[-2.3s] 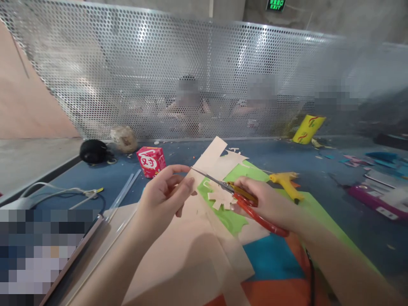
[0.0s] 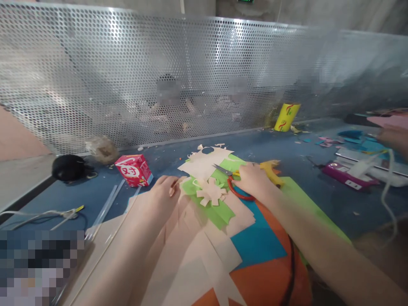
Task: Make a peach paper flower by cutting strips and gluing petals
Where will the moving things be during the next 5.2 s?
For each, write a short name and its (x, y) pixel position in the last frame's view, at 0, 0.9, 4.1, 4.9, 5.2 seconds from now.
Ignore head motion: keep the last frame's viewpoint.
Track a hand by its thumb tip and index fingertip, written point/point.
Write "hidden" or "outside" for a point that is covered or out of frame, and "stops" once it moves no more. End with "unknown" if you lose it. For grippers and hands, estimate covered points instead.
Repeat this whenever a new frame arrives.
yellow hot glue gun: (270, 168) (270, 168) (229, 191) stops
peach paper flower: (211, 191) (206, 211) (204, 216) stops
short peach paper strip: (180, 181) (179, 184) (173, 186) stops
left hand: (177, 184)/(180, 184) (177, 189)/(178, 186) (152, 182)/(151, 187) (152, 183)/(152, 190) (155, 185)/(156, 189)
right hand: (232, 179)/(237, 174) (208, 209)/(203, 181) (227, 203)/(234, 208) (228, 202)/(236, 208) (228, 200)/(238, 205)

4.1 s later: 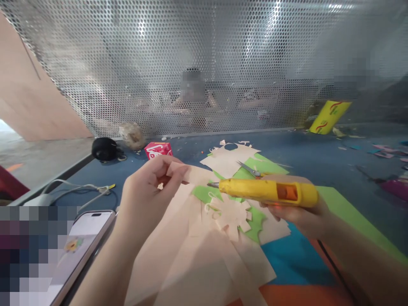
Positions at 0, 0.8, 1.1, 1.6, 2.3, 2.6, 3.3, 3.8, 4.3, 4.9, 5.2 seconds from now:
yellow hot glue gun: (271, 191) (268, 191) (268, 188) (267, 186) (263, 191) (266, 189) (270, 150) (270, 153) (264, 151) (257, 150) (257, 150)
long clear glue stick: hidden hidden hidden hidden hidden hidden hidden (145, 174) (205, 167) (234, 177) (236, 180)
short peach paper strip: (200, 177) (199, 178) (200, 179) (195, 177) (196, 177) (196, 177) (186, 222) stops
left hand: (184, 169)/(182, 174) (185, 171)/(183, 177) (187, 172)/(187, 177) (183, 170)/(183, 173) (187, 171)/(185, 175) (186, 171)/(185, 177) (188, 205)/(181, 217) (156, 189)/(144, 198) (189, 187)/(201, 172) (217, 198)/(225, 180) (220, 199)/(229, 183)
right hand: (266, 205)/(275, 213) (266, 204)/(278, 213) (267, 202)/(281, 209) (266, 200)/(269, 204) (265, 206)/(281, 210) (267, 201)/(281, 206) (273, 160)/(276, 167) (271, 162)/(270, 166) (266, 166)/(264, 156) (263, 170)/(264, 152) (261, 170)/(265, 152)

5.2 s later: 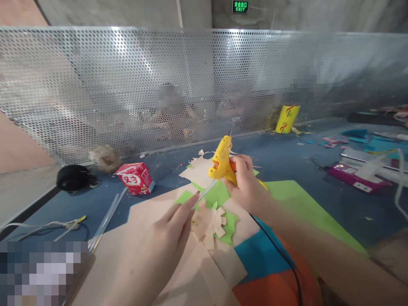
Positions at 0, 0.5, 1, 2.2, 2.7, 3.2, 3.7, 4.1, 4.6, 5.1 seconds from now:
yellow hot glue gun: (222, 161) (224, 161) (222, 163) (222, 161) (246, 144) (221, 178) (214, 192) stops
long clear glue stick: (204, 192) (202, 192) (200, 194) (200, 206) (308, 140) (306, 197) (299, 206) (300, 198) (302, 200) (307, 201)
short peach paper strip: (169, 245) (169, 245) (169, 245) (169, 245) (169, 245) (171, 235) (169, 235) (165, 234) stops
left hand: (190, 214)/(199, 196) (187, 215)/(196, 196) (186, 215)/(195, 195) (197, 221)/(193, 195) (163, 211)/(163, 223) (166, 242)/(160, 232) (160, 240)/(159, 235) (160, 251)/(150, 228) (157, 250)/(160, 225) (156, 244)/(150, 240)
right hand: (228, 178)/(227, 162) (227, 179)/(228, 165) (226, 180)/(227, 167) (228, 180)/(228, 164) (241, 154)/(239, 153) (228, 193)/(222, 193) (225, 204)/(222, 206) (225, 206)/(225, 207) (225, 206)/(224, 206) (224, 206)/(217, 206)

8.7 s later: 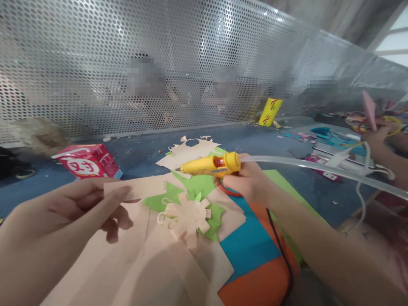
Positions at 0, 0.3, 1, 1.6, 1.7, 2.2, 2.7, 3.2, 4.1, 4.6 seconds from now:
yellow hot glue gun: (214, 164) (229, 141) (245, 152) (248, 160) stops
long clear glue stick: (322, 167) (307, 145) (340, 149) (241, 168) stops
peach paper flower: (188, 217) (188, 217) (188, 217) (188, 218) (186, 218) (190, 214) (187, 207) (189, 185) (195, 181) (200, 176)
short peach paper strip: hidden hidden (132, 182) (135, 181) (133, 182) (139, 185) (133, 183) (126, 178) (132, 185) (149, 189)
green paper scrap: (182, 208) (182, 208) (182, 208) (182, 208) (182, 208) (171, 219) (167, 223) (170, 216) stops
right hand: (228, 181)/(223, 184) (232, 153)/(225, 153) (246, 143)/(244, 157) (190, 224)/(191, 193) (193, 226)/(192, 196) (192, 217)/(192, 199) (194, 199)/(211, 204) (195, 181)/(206, 184) (193, 186)/(204, 182) (195, 182)/(210, 183)

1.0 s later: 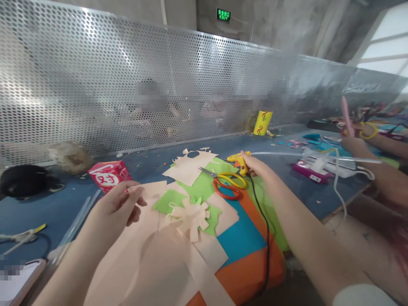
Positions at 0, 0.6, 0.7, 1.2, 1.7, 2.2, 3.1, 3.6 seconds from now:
long clear glue stick: (312, 156) (229, 174) stops
peach paper flower: (191, 218) (190, 217) (189, 218) (192, 214) (189, 208) (190, 190) (194, 186) (198, 183)
short peach paper strip: (148, 189) (150, 187) (149, 189) (154, 190) (150, 189) (144, 186) (148, 190) (160, 193)
green paper scrap: (185, 209) (185, 209) (185, 209) (179, 216) (175, 218) (176, 212) stops
left hand: (146, 186)/(142, 192) (149, 188)/(149, 192) (149, 187)/(149, 193) (147, 187)/(147, 198) (141, 185)/(142, 195) (139, 183)/(138, 197) (142, 186)/(142, 198) (153, 190)/(157, 199)
right hand: (239, 153)/(238, 165) (192, 221)/(193, 197) (194, 223)/(194, 201) (194, 216)/(194, 202) (195, 202)/(209, 205) (195, 187)/(204, 189) (193, 190)/(201, 186) (195, 187)/(207, 188)

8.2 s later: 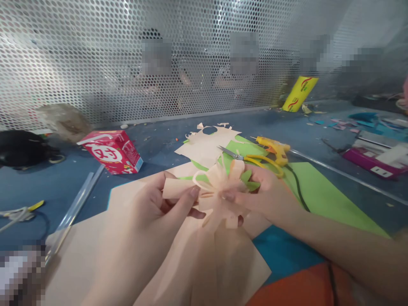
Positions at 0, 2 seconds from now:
right hand: (218, 204)/(225, 184) (221, 196)/(227, 183)

